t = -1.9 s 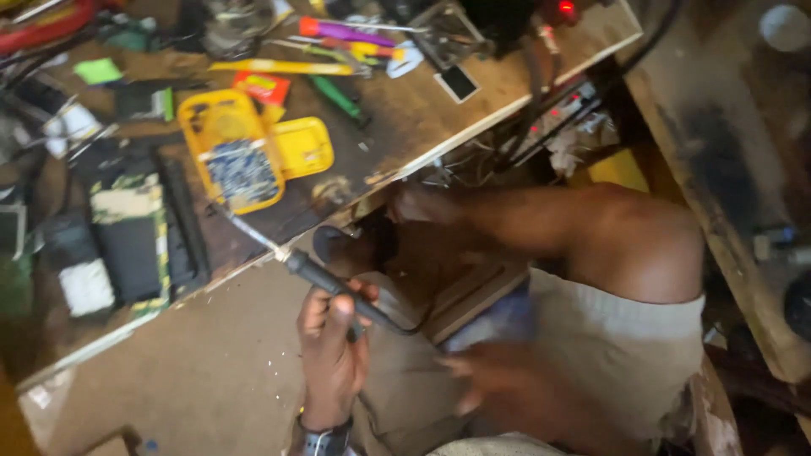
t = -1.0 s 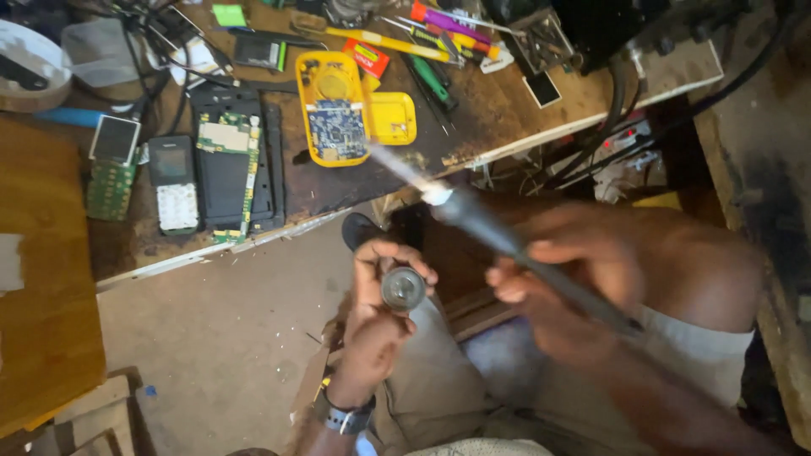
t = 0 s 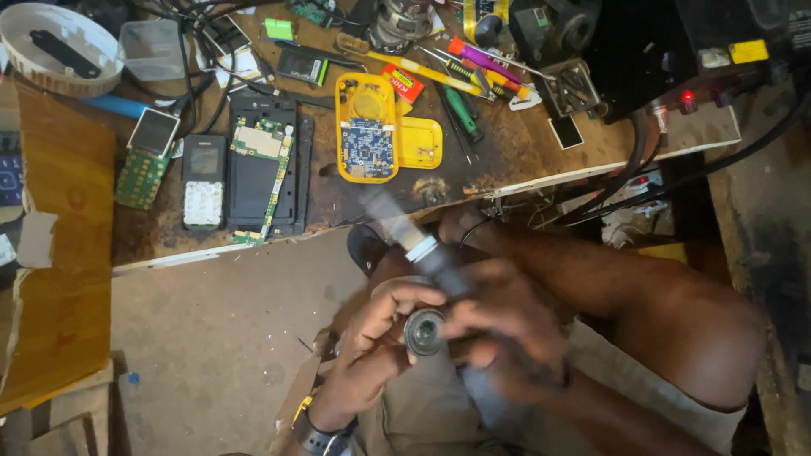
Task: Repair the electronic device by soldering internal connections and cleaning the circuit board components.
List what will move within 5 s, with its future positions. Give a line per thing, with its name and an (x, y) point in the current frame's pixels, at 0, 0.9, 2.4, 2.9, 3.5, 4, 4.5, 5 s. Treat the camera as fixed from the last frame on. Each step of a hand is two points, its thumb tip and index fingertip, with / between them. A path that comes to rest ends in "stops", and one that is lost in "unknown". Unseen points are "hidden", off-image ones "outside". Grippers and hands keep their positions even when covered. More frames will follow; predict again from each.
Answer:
soldering iron with dark handle: (446, 276) (457, 268) (355, 271) (365, 269) (340, 260) (349, 270) (341, 268) (343, 267)
small round speaker: (426, 332) (419, 325) (383, 332) (395, 330) (367, 317) (371, 326) stops
yellow toothbrush: (412, 66) (412, 66) (412, 66) (412, 66) (424, 67) (436, 310) (469, 278) (437, 314)
left hand: (419, 349)/(436, 305) (401, 334)/(430, 301) (370, 350)/(391, 307) (385, 345)/(406, 309) (349, 334)/(382, 296) stops
right hand: (476, 345)/(452, 318) (483, 366)/(456, 300) (499, 191)/(486, 196) (476, 151)/(475, 150) (475, 96)/(441, 72) (459, 304)/(454, 294) (490, 280)/(486, 270) (463, 313)/(458, 298)

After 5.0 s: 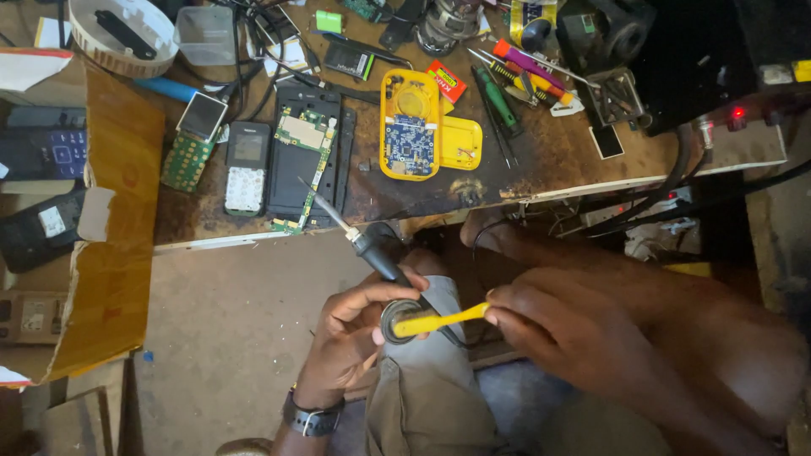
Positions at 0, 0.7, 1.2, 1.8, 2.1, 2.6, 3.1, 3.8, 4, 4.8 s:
soldering iron with dark handle: (380, 262) (376, 263) (373, 265) (379, 266) (381, 265) (380, 267) (379, 269) (382, 270) (386, 270) (363, 266)
yellow toothbrush: (469, 315) (490, 305) (481, 329) (483, 317) (492, 318) (481, 338) (493, 326) (524, 254) (550, 153) (531, 73)
right hand: (497, 317)/(492, 301) (519, 312)/(517, 299) (506, 332)/(502, 320) (510, 320)/(510, 311) (507, 382)/(505, 365) (526, 346)/(527, 331) (532, 341)/(523, 320) (571, 277)/(556, 244) (542, 222)/(567, 185) (414, 278)/(444, 276)

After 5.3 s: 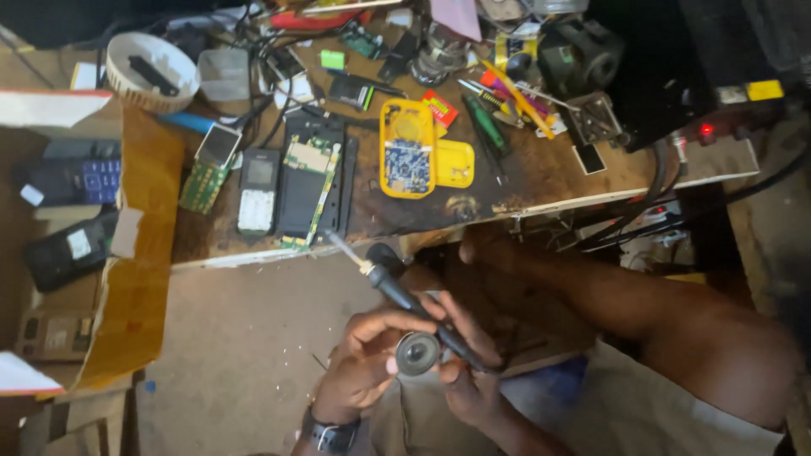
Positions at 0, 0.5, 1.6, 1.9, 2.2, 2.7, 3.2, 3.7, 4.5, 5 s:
soldering iron with dark handle: (398, 294) (417, 296) (533, 301) (509, 316) (523, 309) (532, 315) (531, 318) (524, 321) stops
small round speaker: (417, 353) (414, 359) (400, 318) (404, 308) (400, 308) (389, 306) (393, 307) stops
left hand: (399, 354)/(433, 329) (398, 363)/(431, 334) (390, 333)/(396, 280) (395, 307)/(401, 295) (385, 307)/(392, 301) (376, 314)/(381, 301) (380, 318)/(381, 302) stops
right hand: (451, 370)/(448, 297) (471, 357)/(454, 303) (574, 332)/(567, 296) (541, 346)/(530, 306) (553, 333)/(548, 298) (563, 322)/(548, 303) (565, 325)/(548, 306) (557, 327)/(543, 307) (552, 331)/(540, 311) (552, 334)/(538, 312)

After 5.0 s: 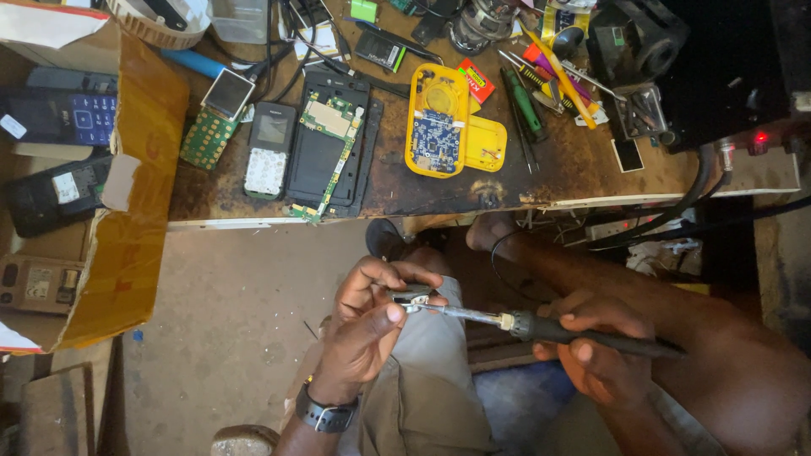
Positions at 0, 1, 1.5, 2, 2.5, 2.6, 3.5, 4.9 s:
soldering iron with dark handle: (545, 331) (543, 331) (544, 331) (548, 330) (557, 325) (566, 319) (560, 316) (554, 315)
left hand: (398, 308)/(400, 290) (397, 307)/(398, 290) (397, 308)/(397, 289) (399, 312)/(403, 293) (408, 309)/(413, 287) (408, 307)/(412, 283) (397, 300)/(399, 279) (379, 287)/(403, 267)
right hand: (578, 345)/(567, 320) (574, 348)/(565, 324) (576, 349)/(567, 324) (583, 345)/(570, 321) (592, 342)/(581, 316) (603, 337)/(588, 311) (595, 332)/(579, 309) (592, 329)/(578, 307)

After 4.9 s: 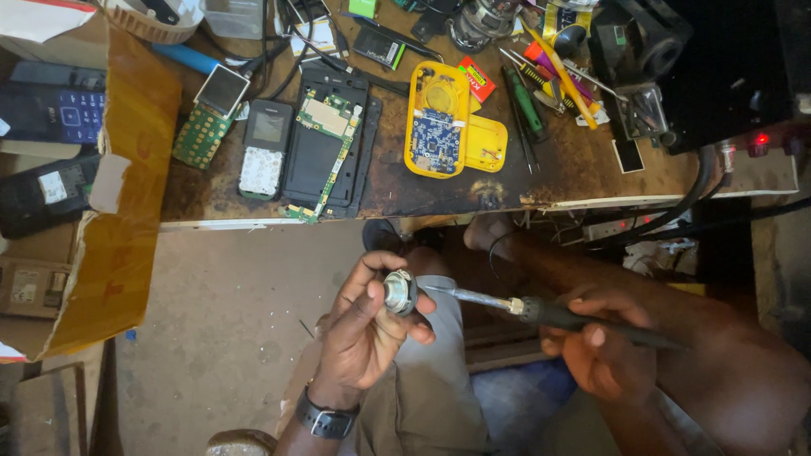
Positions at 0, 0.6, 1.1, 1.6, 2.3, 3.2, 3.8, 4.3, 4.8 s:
soldering iron with dark handle: (554, 317) (552, 321) (600, 282) (786, 257) outside outside outside outside hidden
small round speaker: (399, 293) (408, 289) (421, 288) (424, 287) (396, 284) (385, 288) (397, 286) (478, 276) (509, 87)
left hand: (377, 288)/(402, 267) (395, 303)/(402, 269) (421, 305)/(416, 268) (415, 289)/(419, 268) (386, 288)/(387, 262) (375, 291)/(378, 268) (393, 288)/(385, 265) (468, 269)/(462, 252) (445, 230)/(427, 197)
right hand: (592, 332)/(579, 309) (590, 337)/(576, 313) (642, 317)/(629, 284) unknown

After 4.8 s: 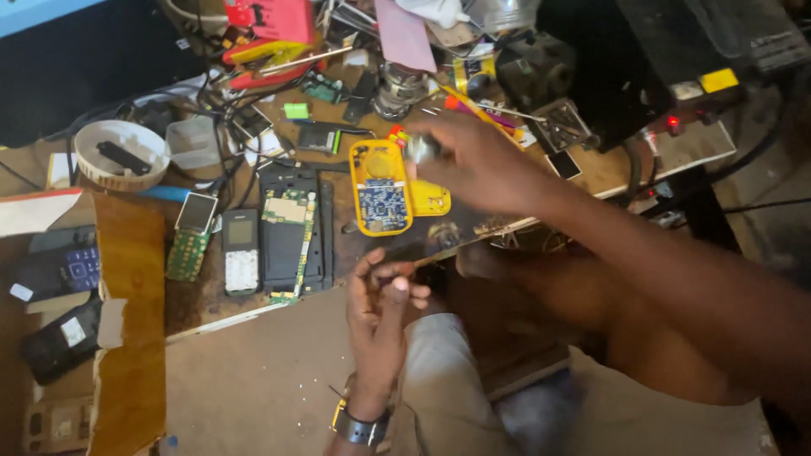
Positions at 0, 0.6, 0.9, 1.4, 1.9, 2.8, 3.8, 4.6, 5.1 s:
small round speaker: (421, 148) (375, 143) (373, 138) (364, 248) (357, 244) (322, 237) (322, 256) (316, 259) (312, 260)
yellow phone housing with blue circuit board: (380, 187) (380, 187) (378, 184) (372, 279) (373, 280) (356, 284) stops
left hand: (400, 281)/(383, 254) (383, 284)/(358, 230) (374, 287)/(359, 236) (319, 287)/(377, 250) (323, 289)/(361, 253) (297, 294)/(344, 251) (302, 296)/(342, 251) (303, 297)/(346, 252) (308, 298)/(348, 254)
right hand: (415, 173)/(402, 130) (361, 147)/(401, 155) (358, 148)/(392, 150) (355, 271)/(354, 236) (357, 269)/(330, 231) (324, 257)/(301, 225) (336, 271)/(310, 238) (328, 273)/(313, 250) (316, 273)/(324, 252)

